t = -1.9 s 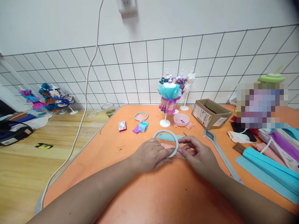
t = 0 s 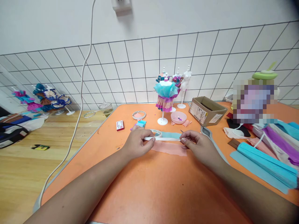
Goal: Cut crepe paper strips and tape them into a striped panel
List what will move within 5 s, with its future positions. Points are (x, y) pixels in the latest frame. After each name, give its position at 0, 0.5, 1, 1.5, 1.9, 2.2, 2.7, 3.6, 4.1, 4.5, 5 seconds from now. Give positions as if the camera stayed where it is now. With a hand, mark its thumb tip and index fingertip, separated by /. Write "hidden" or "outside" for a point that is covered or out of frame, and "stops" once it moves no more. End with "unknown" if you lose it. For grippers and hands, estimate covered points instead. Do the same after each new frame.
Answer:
white tape roll: (151, 134) (150, 132) (151, 132) (138, 128) (135, 130) stops
pink crepe paper strip: (168, 148) (168, 148) (168, 148) (168, 148) (168, 147) (173, 153) (170, 154) stops
strip of white tape: (167, 139) (164, 141) (165, 141) (172, 137) (175, 137) (173, 143) (174, 147) (174, 149) stops
left hand: (153, 139)/(152, 142) (151, 135)/(151, 139) (153, 131)/(154, 136) (140, 130)/(137, 135) (158, 152)/(162, 151) (163, 156)/(168, 157) (160, 159)/(165, 157) (163, 162)/(169, 147) (165, 163)/(170, 149) (166, 164)/(168, 152) (166, 165)/(168, 152)
right hand: (182, 138)/(180, 138) (182, 145)/(174, 148) (185, 147)/(174, 152) (182, 141)/(182, 147) (185, 138)/(187, 143) (183, 144)/(185, 148) (181, 147)/(185, 151) (182, 150)/(184, 154) (184, 151)/(185, 155) (185, 150)/(188, 154) (184, 149)/(194, 153)

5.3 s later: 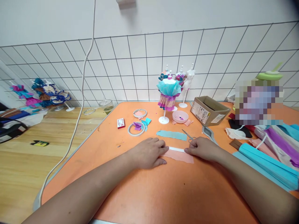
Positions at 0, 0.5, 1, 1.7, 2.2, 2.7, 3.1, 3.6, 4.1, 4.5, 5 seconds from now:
pink crepe paper strip: (176, 155) (175, 156) (175, 155) (174, 164) (171, 164) (172, 155) (171, 150) (169, 152) (171, 156) (173, 154) (174, 158)
strip of white tape: (178, 149) (179, 151) (177, 150) (174, 157) (169, 155) (172, 148) (171, 144) (171, 143) (171, 148) stops
left hand: (167, 164)/(169, 151) (167, 164)/(169, 151) (164, 146)/(168, 143) (171, 156)/(173, 143) (171, 159)/(171, 147) (168, 149)/(164, 152) (165, 146)/(163, 150) (171, 145)/(168, 154) (175, 151)/(173, 156) (174, 148)/(177, 158) (174, 152)/(177, 162)
right hand: (185, 150)/(196, 153) (192, 143)/(201, 149) (189, 152)/(186, 152) (178, 154)/(178, 158) (178, 157)/(180, 159) (181, 149)/(174, 142) (181, 143)/(178, 137) (179, 149)/(173, 149) (177, 150)/(172, 150) (179, 148)/(174, 148) (178, 152)/(174, 154)

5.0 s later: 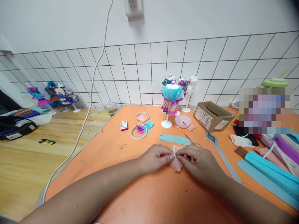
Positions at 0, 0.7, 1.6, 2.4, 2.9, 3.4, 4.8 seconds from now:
pink crepe paper strip: (176, 162) (174, 161) (176, 162) (174, 163) (177, 156) (174, 155) (173, 154)
pink plastic dish: (183, 121) (183, 121) (183, 121) (183, 121) (183, 121) (183, 121) (179, 127)
left hand: (177, 157)/(179, 167) (173, 158)/(173, 164) (175, 156)/(175, 161) (175, 157)/(176, 163) (172, 151)/(173, 156) (171, 149)/(172, 156) (169, 151)/(167, 158)
right hand: (181, 157)/(177, 159) (182, 159)/(179, 160) (181, 155)/(177, 156) (181, 158)/(178, 159) (213, 143)/(209, 142) (224, 138)/(222, 141) (183, 131)/(178, 125)

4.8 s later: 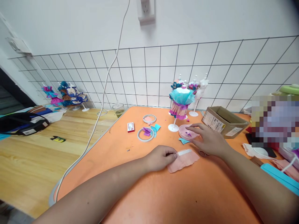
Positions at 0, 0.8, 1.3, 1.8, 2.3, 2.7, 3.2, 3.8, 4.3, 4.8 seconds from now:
pink crepe paper strip: (183, 161) (183, 168) (180, 166) (180, 166) (181, 164) (183, 163) (184, 165) (183, 165) (185, 165) (182, 166)
left hand: (178, 156)/(175, 164) (183, 160)/(184, 166) (182, 158)/(184, 164) (183, 160)/(182, 169) (186, 160)/(184, 165) (185, 159)/(184, 162) (184, 162)/(186, 164) (184, 161)/(185, 162) (185, 161)/(186, 163) (186, 161)/(183, 164)
right hand: (192, 136)/(187, 129) (189, 161)/(183, 161) (191, 159)/(186, 161) (188, 160)/(186, 165) (190, 161)/(187, 163) (190, 158)/(184, 157) (191, 160)/(186, 161) (192, 161)/(187, 160) (190, 159)/(186, 160) (188, 160)/(185, 162)

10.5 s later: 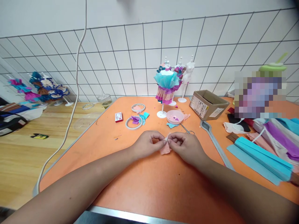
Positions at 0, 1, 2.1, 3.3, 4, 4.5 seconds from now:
left hand: (166, 142)/(166, 146) (167, 142)/(166, 145) (164, 142)/(166, 145) (164, 146)/(164, 150) (164, 146)/(164, 149) (164, 149)/(164, 152)
right hand: (170, 142)/(167, 143) (169, 141)/(166, 143) (170, 143)/(166, 143) (170, 148)/(169, 148) (168, 146)/(168, 146) (169, 148)/(170, 150)

